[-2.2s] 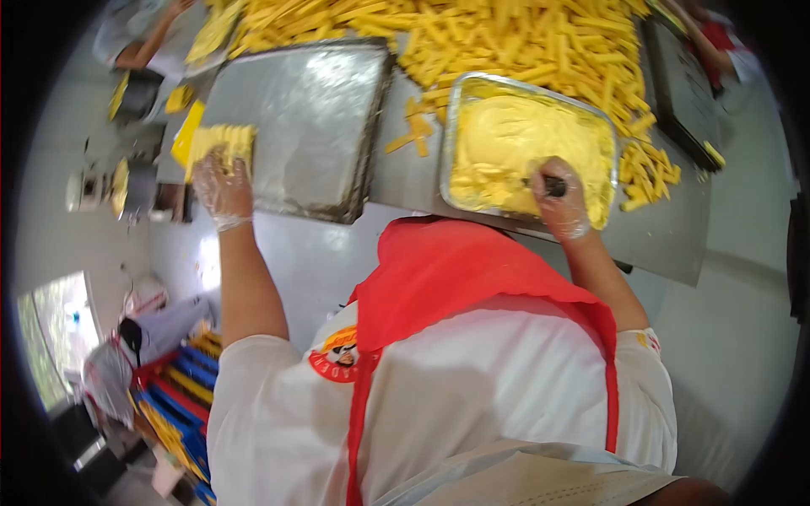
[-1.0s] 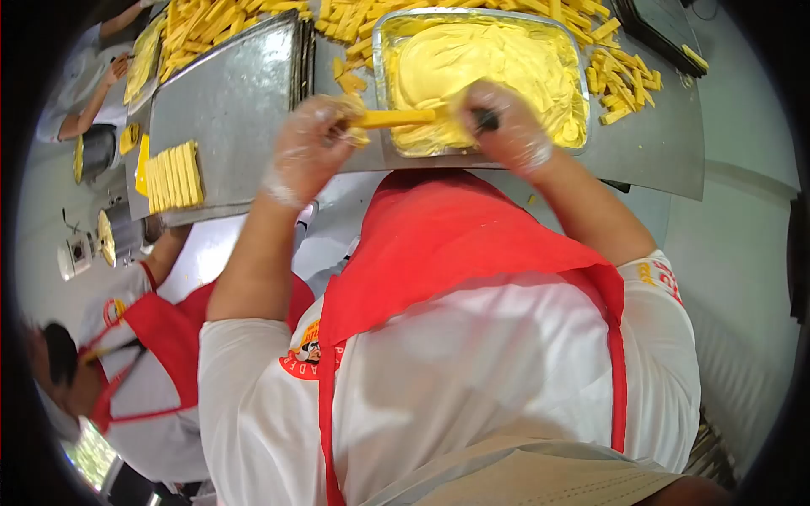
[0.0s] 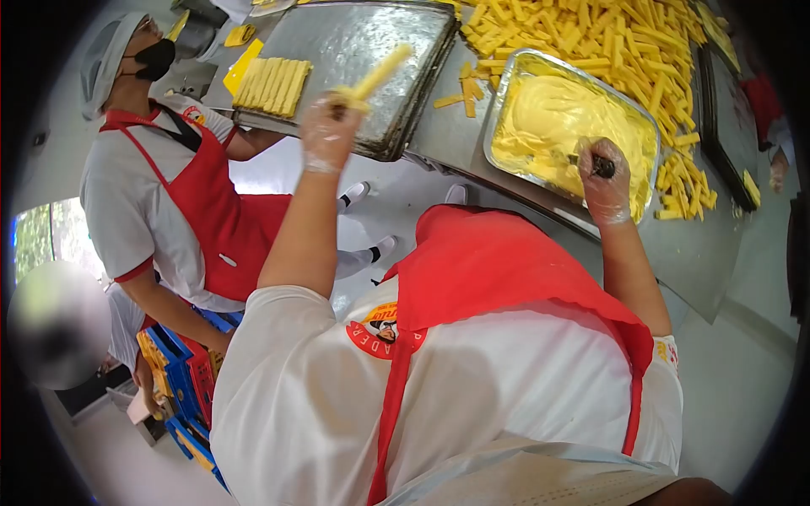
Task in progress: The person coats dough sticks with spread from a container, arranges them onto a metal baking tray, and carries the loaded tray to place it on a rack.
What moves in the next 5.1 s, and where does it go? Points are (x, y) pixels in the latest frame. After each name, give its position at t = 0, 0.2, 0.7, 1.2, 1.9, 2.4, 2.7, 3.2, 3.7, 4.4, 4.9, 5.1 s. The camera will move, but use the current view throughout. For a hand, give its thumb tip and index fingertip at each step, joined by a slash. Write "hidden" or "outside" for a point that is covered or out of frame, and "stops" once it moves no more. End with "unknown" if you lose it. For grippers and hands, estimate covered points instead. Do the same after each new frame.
black-handled spatula: (587, 163) (580, 157) (583, 153) (588, 151) (580, 152) (598, 146) (592, 161) (581, 155) (581, 154) (587, 146) (598, 150) (580, 153)
yellow dough stick: (377, 75) (314, 84) (307, 84) stops
yellow dough stick: hidden hidden hidden outside (511, 142) (522, 153) (517, 152) (318, 84) stops
yellow dough stick: hidden hidden hidden hidden hidden hidden hidden hidden hidden hidden (522, 130) (524, 146)
left hand: (362, 106)/(351, 101) (304, 108)/(297, 109) outside outside (502, 153)/(498, 131) (494, 160)/(501, 152) (486, 159)/(486, 143) (315, 109)/(307, 107) (298, 120)/(287, 110) outside (488, 128)/(498, 112) (500, 147)/(503, 130)
right hand: (581, 149)/(590, 159) (572, 143)/(581, 152) (573, 142)/(582, 145) (578, 143)/(585, 145) (579, 145)/(582, 152) (589, 128)/(595, 136) (587, 147)/(595, 158) (576, 141)/(584, 152) (575, 144)/(584, 152) (581, 136)/(589, 142) (594, 147)/(600, 148) (572, 141)/(581, 150)

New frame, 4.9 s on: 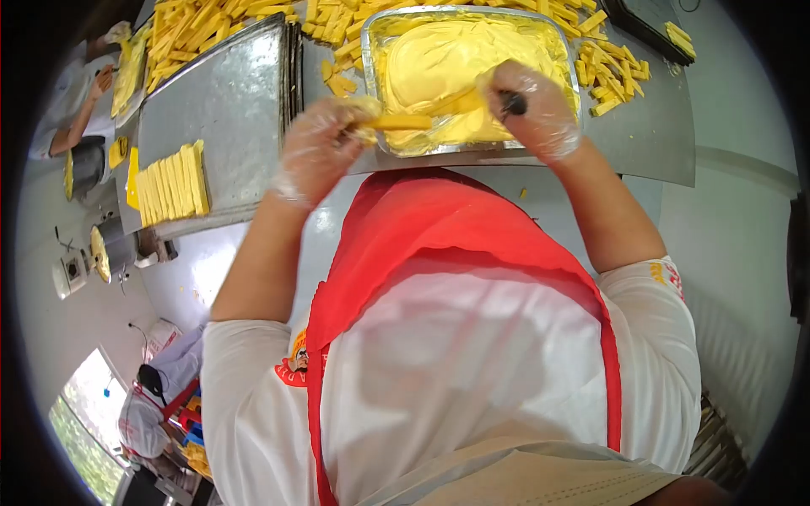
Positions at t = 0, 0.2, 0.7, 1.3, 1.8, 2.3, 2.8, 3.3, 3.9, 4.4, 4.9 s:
black-handled spatula: (494, 100) (471, 124) (500, 105) (477, 111) (469, 118) (477, 103) (467, 131) (506, 99) (490, 110) (482, 108) (489, 112)
yellow dough stick: (397, 121) (407, 125) (412, 127) (201, 169) stops
yellow dough stick: hidden hidden hidden hidden hidden hidden (401, 128) (415, 127) (414, 123) (213, 172) hidden
left hand: (363, 137)/(363, 115) (388, 143)/(381, 125) (382, 158)/(371, 145) (199, 198)/(186, 196) outside outside (355, 146)/(358, 122) (384, 153)/(385, 133) (380, 142)/(377, 126) (212, 212)/(204, 211) outside
right hand: (488, 98)/(495, 97) (455, 115)/(471, 120) (480, 97)/(497, 104) (460, 98)/(476, 106) (464, 114)/(469, 113) (464, 100)/(471, 102) (457, 122)/(466, 126) (495, 89)/(506, 95) (474, 107)/(487, 113) (466, 94)/(482, 101) (476, 101)/(488, 107)

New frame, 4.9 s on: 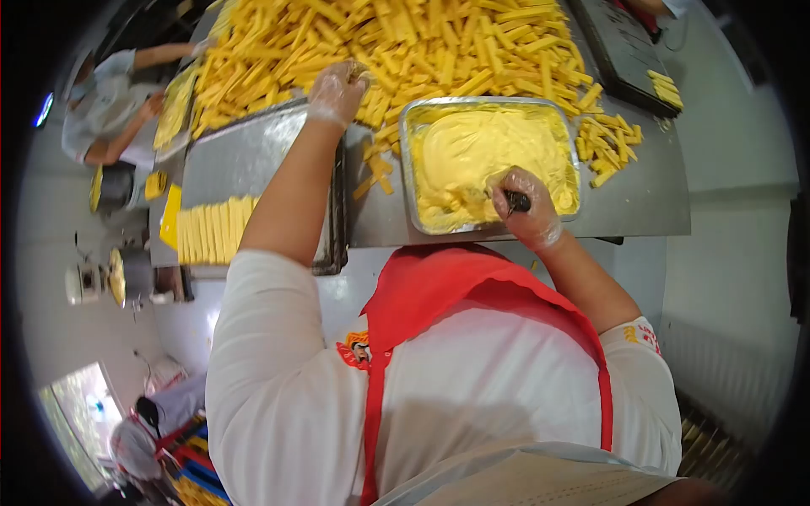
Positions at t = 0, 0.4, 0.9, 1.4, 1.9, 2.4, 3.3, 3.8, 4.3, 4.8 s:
black-handled spatula: (505, 199) (552, 215) (492, 212) (501, 195) (514, 192) (511, 183) (498, 202) (478, 203) (476, 198) (518, 184)
yellow dough stick: hidden hidden (350, 61) (439, 212) (447, 208) (325, 214) (291, 225) (277, 230) stops
yellow dough stick: hidden hidden hidden hidden hidden hidden hidden (390, 101) (389, 182) (432, 213)
left hand: (364, 78)/(356, 66) (421, 51)/(417, 39) (355, 69)/(358, 58) (413, 228)/(413, 213) (433, 226)/(425, 208) (319, 256)/(307, 250) (388, 54)/(393, 45) (363, 90)/(366, 68) (357, 207)/(350, 186) (409, 230)/(411, 210)
right hand: (495, 189)/(505, 194) (555, 208)/(557, 213) (482, 214)/(490, 214) (494, 192)/(500, 192) (503, 180)/(516, 187) (499, 173)/(514, 180) (489, 198)/(498, 200) (462, 202)/(471, 203) (465, 202)/(473, 191) (511, 174)/(519, 174)

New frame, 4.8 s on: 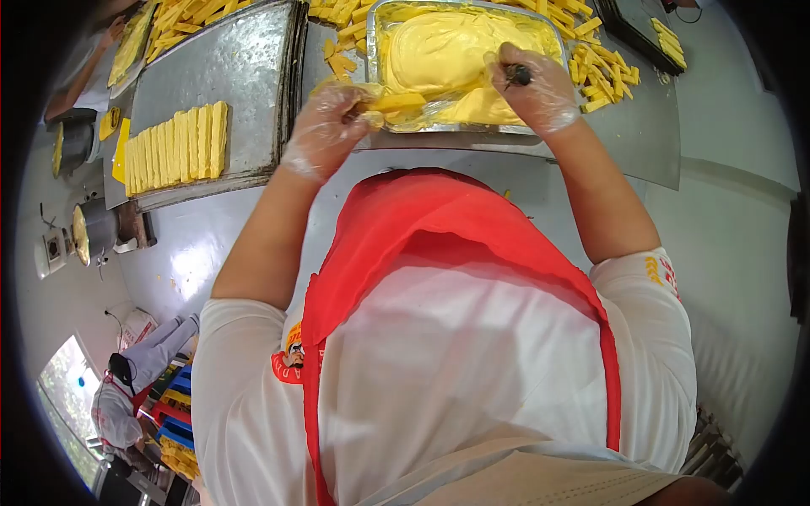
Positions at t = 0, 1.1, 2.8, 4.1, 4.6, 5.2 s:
black-handled spatula: (502, 77) (476, 90) (442, 82) (484, 82) (482, 82) (469, 88)
yellow dough stick: (395, 102) (404, 105) hidden (234, 127) stops
yellow dough stick: hidden hidden hidden (415, 106) (254, 114) (251, 123)
left hand: (365, 122)/(370, 98) (392, 119)/(390, 100) outside (398, 119)/(391, 105) (260, 155)/(247, 153) outside
right hand: (494, 65)/(505, 66) (455, 77)/(476, 86) (433, 79)/(447, 78) (464, 71)/(480, 78) (462, 72)/(481, 77) (458, 78)/(471, 79)

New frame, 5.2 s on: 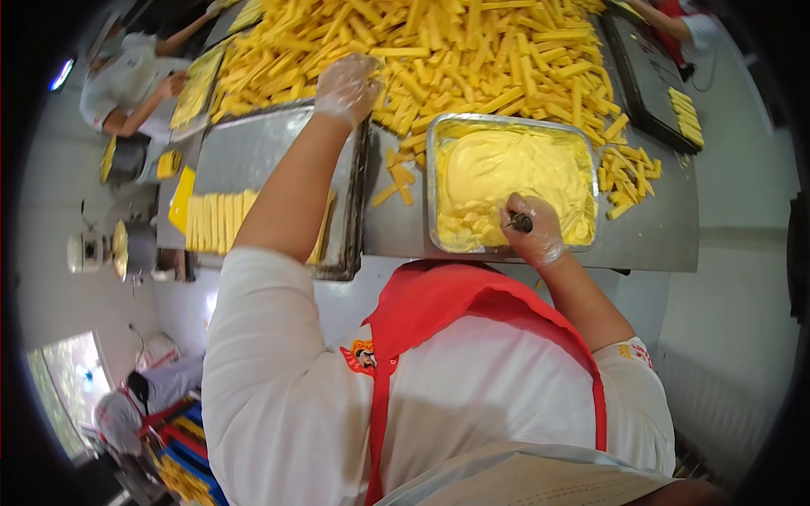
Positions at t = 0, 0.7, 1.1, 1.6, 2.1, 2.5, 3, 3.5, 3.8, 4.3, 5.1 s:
black-handled spatula: (511, 220) (483, 238) (510, 232) (533, 218) (523, 217) (517, 226) (515, 227) (494, 233) (531, 213) (501, 249) (521, 213)
yellow dough stick: hidden (405, 89) (456, 223) (460, 229) (334, 223) (333, 225) stops
yellow dough stick: hidden hidden hidden hidden hidden hidden (418, 11) (450, 157) (457, 225) (455, 227) (196, 158)
left hand: (372, 81)/(370, 64) (362, 102)/(378, 94) (445, 244)/(442, 225) (438, 260)/(431, 245) (324, 264)/(313, 257) (403, 82)/(397, 65) (435, 51)/(432, 38) (405, 166)/(420, 146) (429, 244)/(429, 226) (447, 244)/(439, 223) (191, 172)/(185, 170)
right hand: (503, 211)/(513, 213) (479, 230)/(489, 230) (498, 225)/(507, 228) (518, 213)/(527, 216) (507, 211)/(520, 216) (506, 218)/(516, 218) (506, 222)/(516, 222) (486, 226)/(498, 227) (524, 202)/(536, 209) (486, 246)/(498, 246) (510, 202)/(522, 212)

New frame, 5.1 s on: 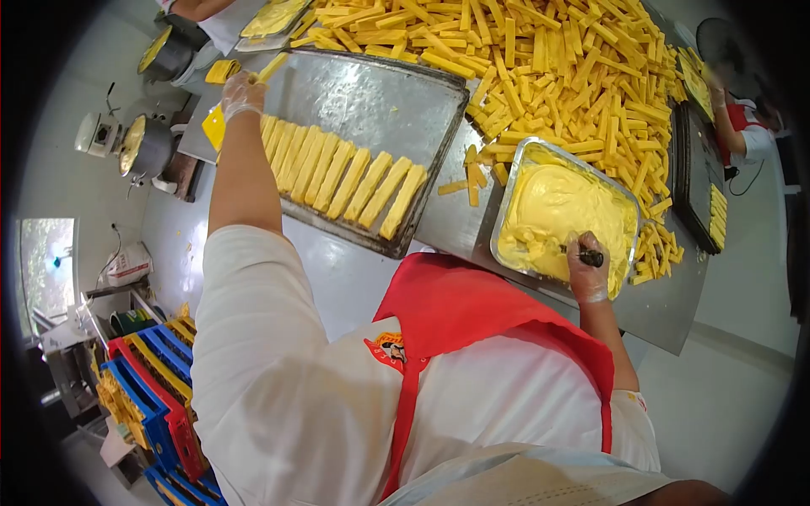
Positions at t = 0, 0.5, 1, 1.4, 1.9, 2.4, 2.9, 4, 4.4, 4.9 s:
black-handled spatula: (578, 253) (573, 253) (571, 257) (558, 261) (583, 260) (594, 259) (583, 256) (582, 257) (581, 263) (583, 269)
yellow dough stick: hidden hidden hidden (390, 17) (547, 264) (553, 268) (302, 70) (320, 91) (327, 99) (327, 99)
yellow dough stick: hidden hidden hidden hidden hidden hidden hidden (411, 12) (546, 199) (533, 250)
left hand: (258, 82)/(252, 78) (347, 27)/(337, 13) (401, 26)/(393, 21) (343, 10)/outside (511, 255)/(518, 239) (505, 252)/(502, 239) (279, 82)/(270, 81) (400, 15)/(392, 5) (519, 187)/(535, 174) (520, 260)/(524, 240)
right hand: (572, 240)/(581, 253) (568, 238)/(578, 249) (567, 248)/(575, 255) (552, 259)/(559, 258) (578, 255)/(579, 254) (585, 259)/(585, 255) (572, 243)/(584, 255) (575, 248)/(585, 253) (574, 256)/(580, 257) (579, 262)/(580, 264)

